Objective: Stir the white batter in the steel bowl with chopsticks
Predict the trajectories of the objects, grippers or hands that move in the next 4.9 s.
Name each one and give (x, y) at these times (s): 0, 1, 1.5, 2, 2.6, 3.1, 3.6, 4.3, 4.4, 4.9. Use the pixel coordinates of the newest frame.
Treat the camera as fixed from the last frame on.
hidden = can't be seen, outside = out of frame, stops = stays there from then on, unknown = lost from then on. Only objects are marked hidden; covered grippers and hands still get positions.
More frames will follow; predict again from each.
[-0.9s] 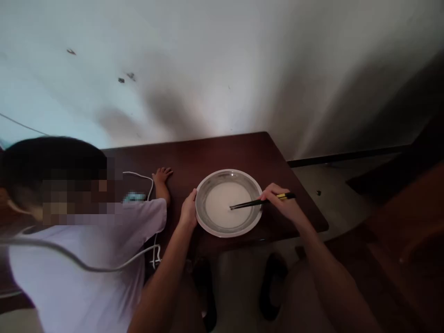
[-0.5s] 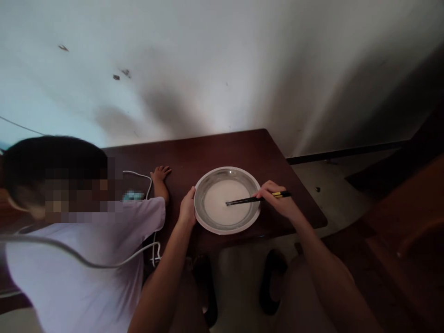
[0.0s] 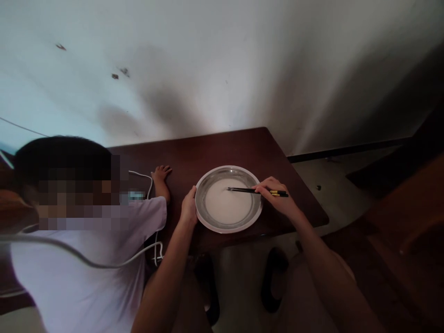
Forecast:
black chopsticks with gold bands: (257, 191) (256, 196) (264, 191) (267, 196) (264, 193) (268, 197) (257, 197) (258, 199) (259, 194) (270, 195)

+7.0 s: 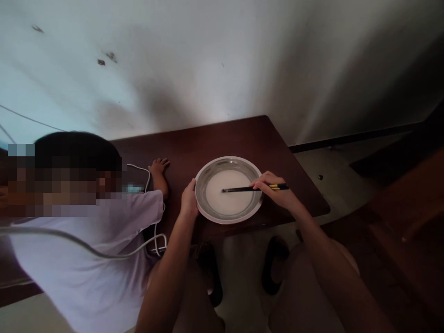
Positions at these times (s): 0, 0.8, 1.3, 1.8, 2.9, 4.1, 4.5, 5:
black chopsticks with gold bands: (255, 189) (256, 186) (267, 182) (266, 187) (263, 189) (256, 188) (255, 185) (265, 184)

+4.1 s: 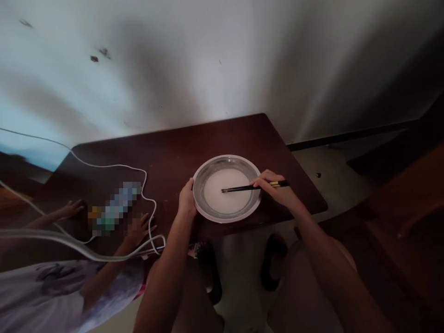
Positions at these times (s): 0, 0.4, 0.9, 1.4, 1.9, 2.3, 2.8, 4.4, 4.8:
black chopsticks with gold bands: (255, 187) (254, 184) (264, 182) (255, 188) (259, 181) (262, 181) (259, 187) (253, 187) (254, 187)

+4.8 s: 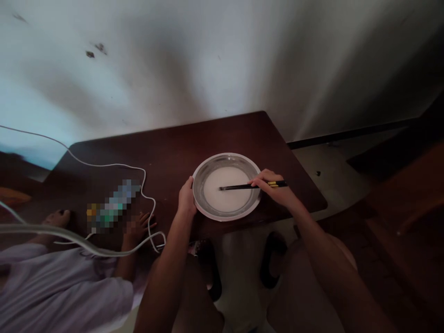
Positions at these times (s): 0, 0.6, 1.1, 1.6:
black chopsticks with gold bands: (253, 186) (264, 185) (255, 185) (266, 180)

